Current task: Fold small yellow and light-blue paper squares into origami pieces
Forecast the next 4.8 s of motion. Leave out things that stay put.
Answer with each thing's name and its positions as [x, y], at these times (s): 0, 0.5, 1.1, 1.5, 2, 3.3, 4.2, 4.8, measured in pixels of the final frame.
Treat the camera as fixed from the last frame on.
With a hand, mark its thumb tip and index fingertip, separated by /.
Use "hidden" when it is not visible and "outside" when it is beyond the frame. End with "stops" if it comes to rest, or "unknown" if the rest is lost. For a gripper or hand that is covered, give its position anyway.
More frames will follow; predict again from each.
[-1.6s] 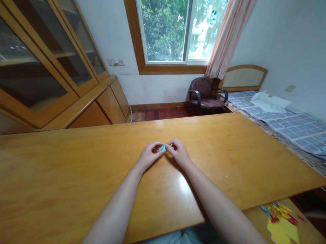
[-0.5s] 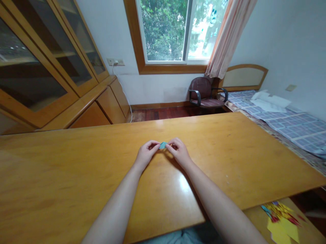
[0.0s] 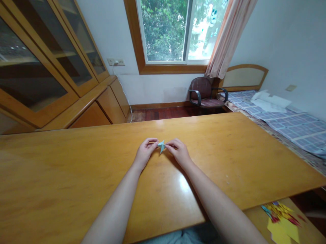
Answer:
left hand: [158, 144]/[157, 141] [161, 148]/[159, 140] [161, 147]/[157, 137] [163, 149]/[161, 140] [161, 146]/[158, 138] [157, 146]/[160, 141] [158, 147]/[161, 146] [162, 148]/[160, 150]
right hand: [166, 146]/[166, 148] [167, 146]/[166, 144] [166, 148]/[170, 136] [167, 148]/[170, 136] [168, 146]/[171, 134] [173, 145]/[168, 144] [168, 148]/[165, 147] [167, 146]/[165, 148]

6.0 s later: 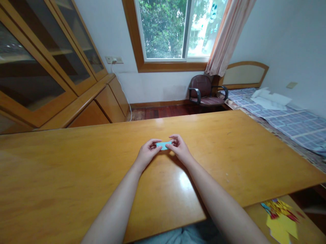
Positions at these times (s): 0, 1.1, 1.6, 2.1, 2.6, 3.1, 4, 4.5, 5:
right hand: [167, 145]/[170, 139] [167, 145]/[170, 141] [167, 145]/[168, 142] stops

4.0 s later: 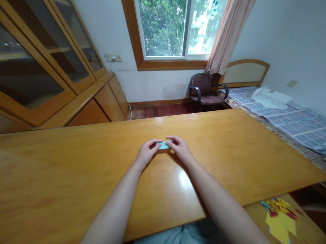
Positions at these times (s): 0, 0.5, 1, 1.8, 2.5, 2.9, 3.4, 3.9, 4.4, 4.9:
light-blue paper square: [164, 145] [164, 146] [163, 145] [163, 146] [163, 145] [163, 145] [158, 141] [163, 145] stops
left hand: [160, 145]/[162, 142] [161, 145]/[163, 143] [161, 145]/[162, 143] [161, 146]/[162, 143] [161, 146]/[161, 141] [160, 145]/[161, 140] [156, 142]/[155, 137] [160, 145]/[160, 141] [163, 147]/[161, 139] [161, 146]/[159, 137]
right hand: [167, 143]/[166, 140] [167, 144]/[166, 143] [168, 143]/[167, 141] [167, 143]/[166, 143] [164, 149]/[164, 141] [164, 148]/[165, 141] [170, 141]/[173, 136] [167, 144]/[166, 140] [167, 144]/[167, 139] [168, 143]/[169, 138]

